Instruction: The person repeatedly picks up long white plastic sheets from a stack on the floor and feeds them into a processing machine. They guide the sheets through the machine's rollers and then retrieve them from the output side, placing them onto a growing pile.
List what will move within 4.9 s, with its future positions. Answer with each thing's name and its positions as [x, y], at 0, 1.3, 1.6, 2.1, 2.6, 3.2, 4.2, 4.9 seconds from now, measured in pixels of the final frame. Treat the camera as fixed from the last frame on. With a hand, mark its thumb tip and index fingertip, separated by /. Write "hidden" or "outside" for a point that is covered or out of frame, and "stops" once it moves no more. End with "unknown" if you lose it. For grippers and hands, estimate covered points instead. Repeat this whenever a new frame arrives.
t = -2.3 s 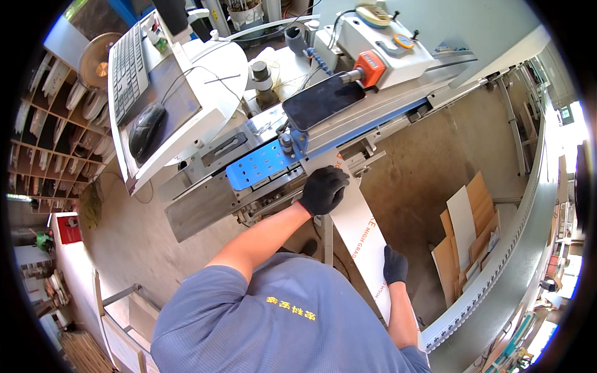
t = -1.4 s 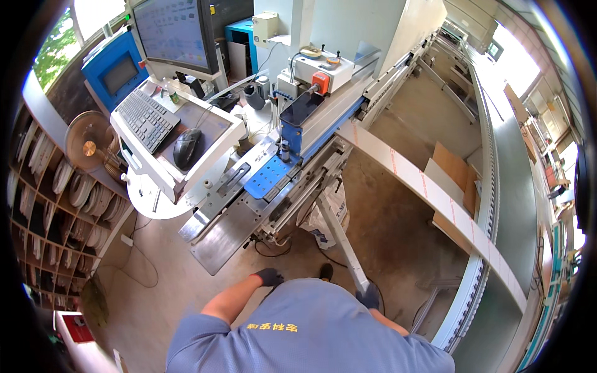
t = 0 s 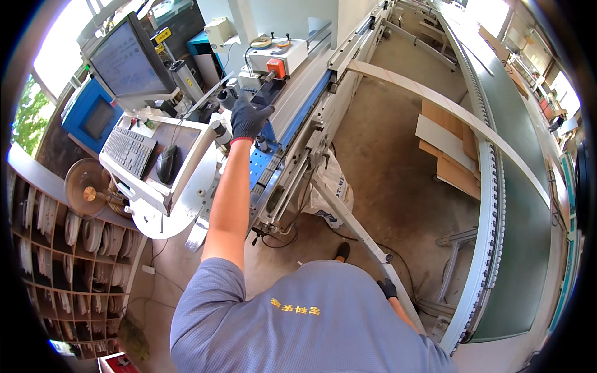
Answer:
left hand: [272, 108]/[245, 93] [279, 112]/[256, 94] [278, 114]/[251, 88] [281, 115]/[256, 81] [273, 119]/[246, 90] [218, 221]/[202, 216] [229, 218]/[220, 210] [248, 227]/[237, 217]
right hand: [376, 282]/[385, 279] [379, 279]/[386, 277] [378, 278]/[384, 276] [380, 268]/[384, 266] [380, 273]/[384, 272] [376, 278]/[374, 277] [378, 310]/[382, 306] [460, 329]/[461, 330]

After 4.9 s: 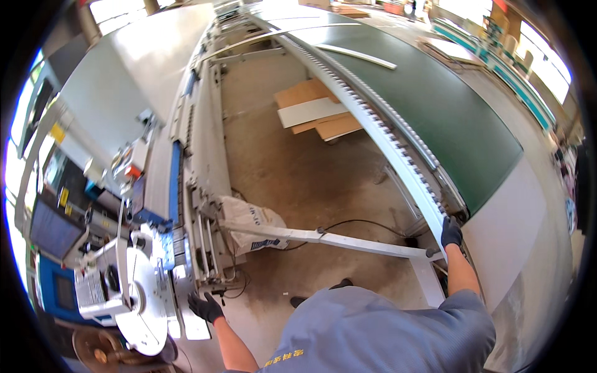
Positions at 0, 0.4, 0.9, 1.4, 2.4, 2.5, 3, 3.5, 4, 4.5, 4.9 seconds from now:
plain white board: [359, 55] [359, 55] [359, 55] [359, 55] [359, 55] [359, 55] [359, 55] [359, 55] [451, 158] [455, 172] [438, 174]
left hand: [204, 294]/[191, 293] [299, 315]/[300, 309] [318, 321]/[315, 320] [332, 338]/[329, 338] [374, 262]/[368, 252] [403, 237]/[399, 226] [447, 222]/[448, 216] [443, 225]/[446, 223] [445, 225]/[448, 222] [449, 215]/[443, 212] [393, 232]/[395, 225]
right hand: [446, 218]/[450, 217] [446, 219]/[445, 230] [463, 238]/[460, 247] [463, 247]/[462, 251] [475, 224]/[470, 228] [475, 223]/[470, 229] [482, 201]/[479, 207] [496, 187]/[493, 195] [499, 194]/[496, 195] [472, 231]/[458, 235] [439, 227]/[430, 222]

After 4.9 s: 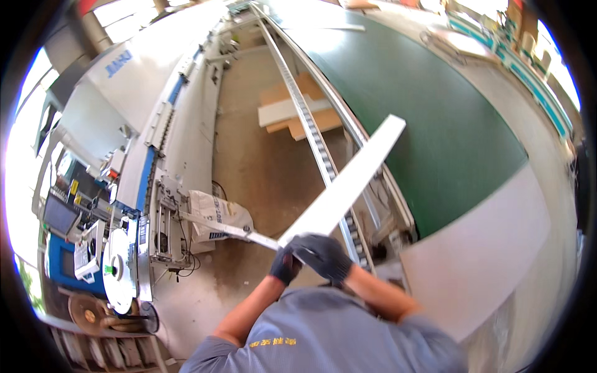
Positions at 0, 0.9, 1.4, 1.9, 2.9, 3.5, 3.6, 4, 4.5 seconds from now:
plain white board: [345, 186] [313, 253] [282, 272] [187, 314] [157, 301] [151, 278] [150, 273] [145, 266] [149, 261]
left hand: [289, 244]/[299, 237] [192, 308]/[194, 308] [190, 316]/[201, 316] outside [163, 361]/[173, 360] [165, 324]/[149, 323] [163, 318]/[147, 317] [153, 296]/[141, 296] [140, 275]/[133, 275]
right hand: [297, 253]/[294, 244] [400, 180]/[408, 185] [397, 186]/[388, 182] [190, 244]/[194, 236] [155, 273]/[157, 253] [155, 245]/[157, 228] [155, 254]/[157, 236] [155, 285]/[157, 267] [151, 273]/[157, 256]

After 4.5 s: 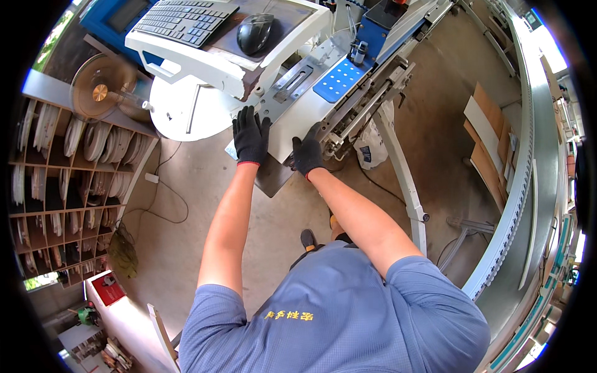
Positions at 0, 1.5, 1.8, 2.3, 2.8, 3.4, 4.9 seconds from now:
white board with orange logos: [534, 224] [534, 224] [534, 224] [534, 224] [534, 224] [534, 224] [448, 364]
small flat metal scraper: hidden hidden hidden [406, 367] hidden hidden outside
left hand: [268, 121]/[251, 108] [302, 161]/[303, 163] [384, 297]/[381, 295] [422, 336]/[419, 333] [469, 281]/[469, 268] [473, 281]/[478, 269] [447, 323]/[464, 324]
right hand: [294, 139]/[321, 125] [363, 275]/[369, 266] [376, 307]/[385, 293] [402, 365]/[402, 363] outside outside outside

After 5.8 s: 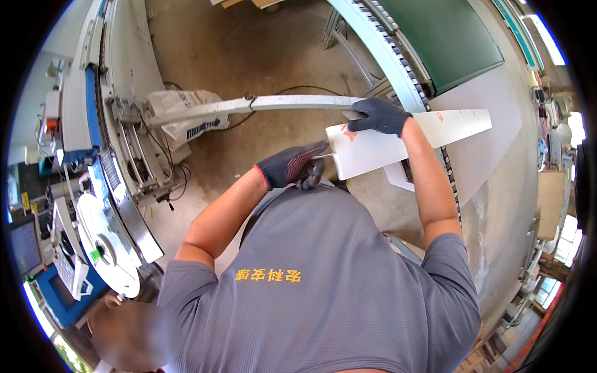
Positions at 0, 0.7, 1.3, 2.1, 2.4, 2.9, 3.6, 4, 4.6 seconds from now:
white board with orange logos: [415, 133] [347, 121] [361, 99] [191, 152] [178, 168] [159, 154] [158, 142] [157, 112] [162, 70]
short white edge-banding strip: [323, 157] [237, 149] [190, 147] [168, 167] [145, 187] [138, 167] [133, 149] [125, 126] [127, 99]
small flat metal scraper: [353, 115] [313, 93] hidden hidden hidden hidden hidden hidden hidden
left hand: [324, 147]/[314, 172] [134, 270]/[141, 269] [199, 156]/[202, 154] [177, 176]/[180, 168] [156, 191]/[158, 185] [148, 169]/[151, 165] [142, 156]/[145, 154] [134, 131]/[137, 130] [139, 104]/[142, 97]
right hand: [351, 128]/[361, 118] [315, 109]/[324, 104] [350, 89]/[353, 82] [229, 113]/[245, 107] [255, 103]/[270, 98] [216, 94]/[231, 89] [217, 82]/[230, 79] [209, 60]/[218, 60] [181, 51]/[196, 46]

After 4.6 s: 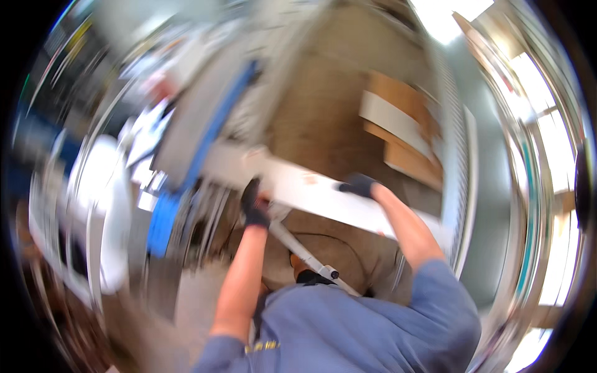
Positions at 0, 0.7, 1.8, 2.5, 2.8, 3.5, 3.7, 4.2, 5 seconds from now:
white board with orange logos: [312, 191] [370, 162] [371, 92] [403, 37] stops
long narrow white board with red print: hidden [465, 263] [465, 263] [465, 263] [465, 263] [465, 263] [465, 263] [420, 346] [408, 334]
short white edge-banding strip: [254, 157] [375, 160] [389, 90] [400, 85] [365, 212] [277, 220] [359, 261] [446, 331] [439, 315]
small flat metal scraper: hidden [450, 253] [439, 263] [431, 273] [432, 271] [426, 324] [425, 356] [384, 366] hidden
left hand: [262, 183]/[268, 176] [368, 163]/[370, 163] [391, 97]/[388, 97] [399, 89]/[396, 89] [360, 208]/[356, 209] [279, 228]/[282, 230] [350, 273]/[349, 272] [444, 327]/[444, 325] [438, 312]/[439, 309]
right hand: [338, 191]/[345, 192] [449, 249]/[450, 254] [435, 264]/[441, 268] [429, 274]/[437, 275] [431, 269]/[436, 272] [422, 326]/[422, 327] [425, 351]/[420, 350] [389, 372]/[386, 365] outside/[387, 370]

